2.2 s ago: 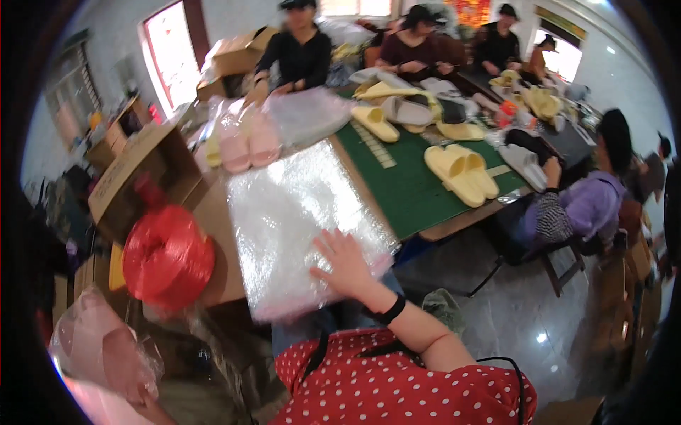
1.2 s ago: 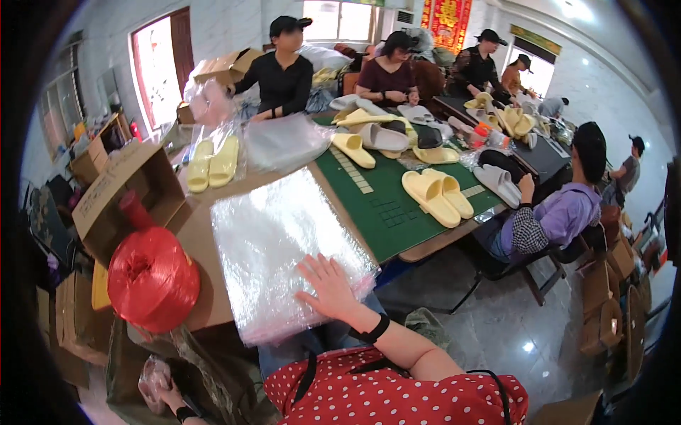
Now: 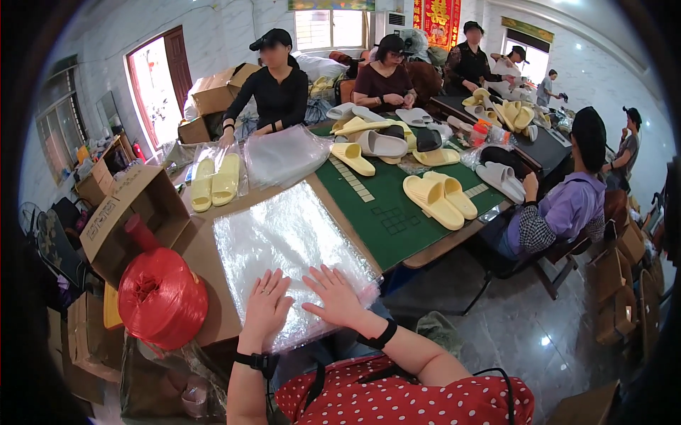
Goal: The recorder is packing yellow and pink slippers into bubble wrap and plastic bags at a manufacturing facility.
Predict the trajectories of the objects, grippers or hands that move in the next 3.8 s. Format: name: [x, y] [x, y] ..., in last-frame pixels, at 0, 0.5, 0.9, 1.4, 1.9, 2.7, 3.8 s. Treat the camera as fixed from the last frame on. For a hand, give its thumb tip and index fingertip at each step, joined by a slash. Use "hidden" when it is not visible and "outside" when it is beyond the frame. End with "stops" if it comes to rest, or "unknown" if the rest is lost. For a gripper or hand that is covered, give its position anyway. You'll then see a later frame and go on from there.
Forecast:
yellow slipper: [432, 203] [432, 203] [433, 200] [376, 230] [370, 228] [365, 234] [363, 207]
yellow slipper: [454, 195] [454, 195] [454, 195] [454, 195] [394, 206] [400, 218] [383, 181]
right hand: [305, 305]/[307, 276] [378, 245]/[381, 233] [435, 222]/[449, 207] [382, 262]/[395, 248] [389, 232]/[403, 215] [375, 228]/[385, 224] [375, 195]/[380, 201]

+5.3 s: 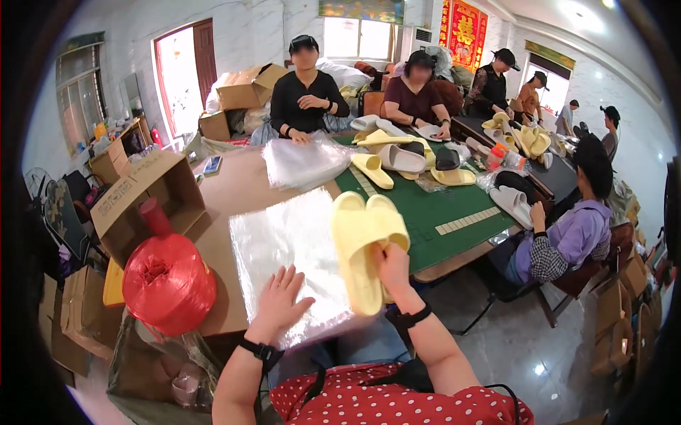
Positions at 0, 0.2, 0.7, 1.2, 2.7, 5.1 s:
yellow slipper: [355, 253] [388, 269] [403, 283] [401, 289] [341, 323] [291, 260]
yellow slipper: [387, 228] [415, 236] [421, 252] [420, 257] [370, 281] [329, 250]
left hand: [313, 303]/[299, 274] [317, 299]/[302, 264] [321, 307]/[302, 275] [313, 312]/[307, 291] [325, 307]/[340, 288] [304, 302]/[295, 278]
right hand: [372, 248]/[378, 254] [405, 265]/[404, 265] [412, 277]/[407, 273] [411, 284]/[406, 278] [354, 305]/[362, 300] unknown

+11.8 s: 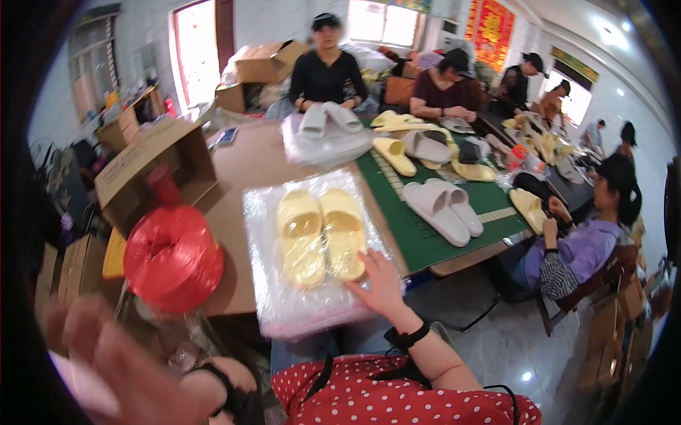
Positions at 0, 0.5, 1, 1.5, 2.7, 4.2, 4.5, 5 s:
right hand: [351, 283]/[365, 252] [357, 283]/[370, 252] [357, 282]/[370, 251] [357, 284]/[370, 253] [386, 264]/[394, 249] [402, 249]/[398, 242] [405, 261]/[395, 252] [343, 280]/[345, 254]

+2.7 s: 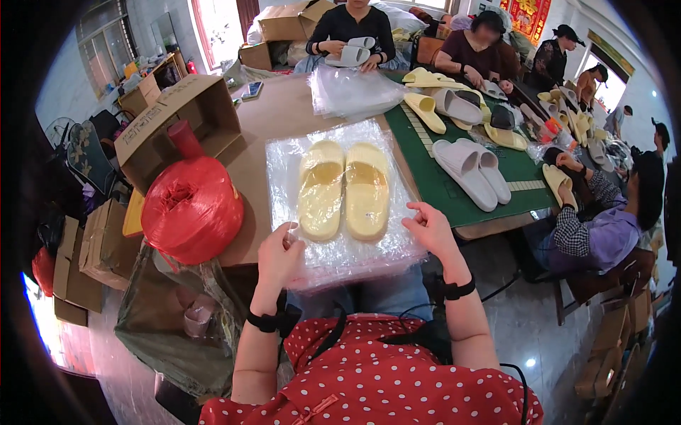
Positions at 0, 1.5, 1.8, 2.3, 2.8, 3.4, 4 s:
yellow slipper: [321, 190] [321, 185] [325, 189] [325, 189] [325, 189] [326, 184] [304, 176]
yellow slipper: [366, 191] [371, 181] [370, 185] [370, 185] [370, 185] [371, 185] [371, 159]
clear plastic bag: [343, 202] [346, 202] [346, 198] [346, 198] [346, 198] [348, 194] [338, 174]
left hand: [303, 246]/[292, 225] [289, 228]/[290, 221] [304, 250]/[302, 236] [331, 236]/[330, 212] [328, 228]/[297, 206] [326, 226]/[311, 203] [318, 247]/[309, 214]
right hand: [405, 220]/[414, 205] [423, 205]/[418, 197] [424, 218]/[414, 207] [359, 235]/[363, 207] [362, 233]/[365, 206] [371, 229]/[381, 199] [375, 223]/[387, 199]

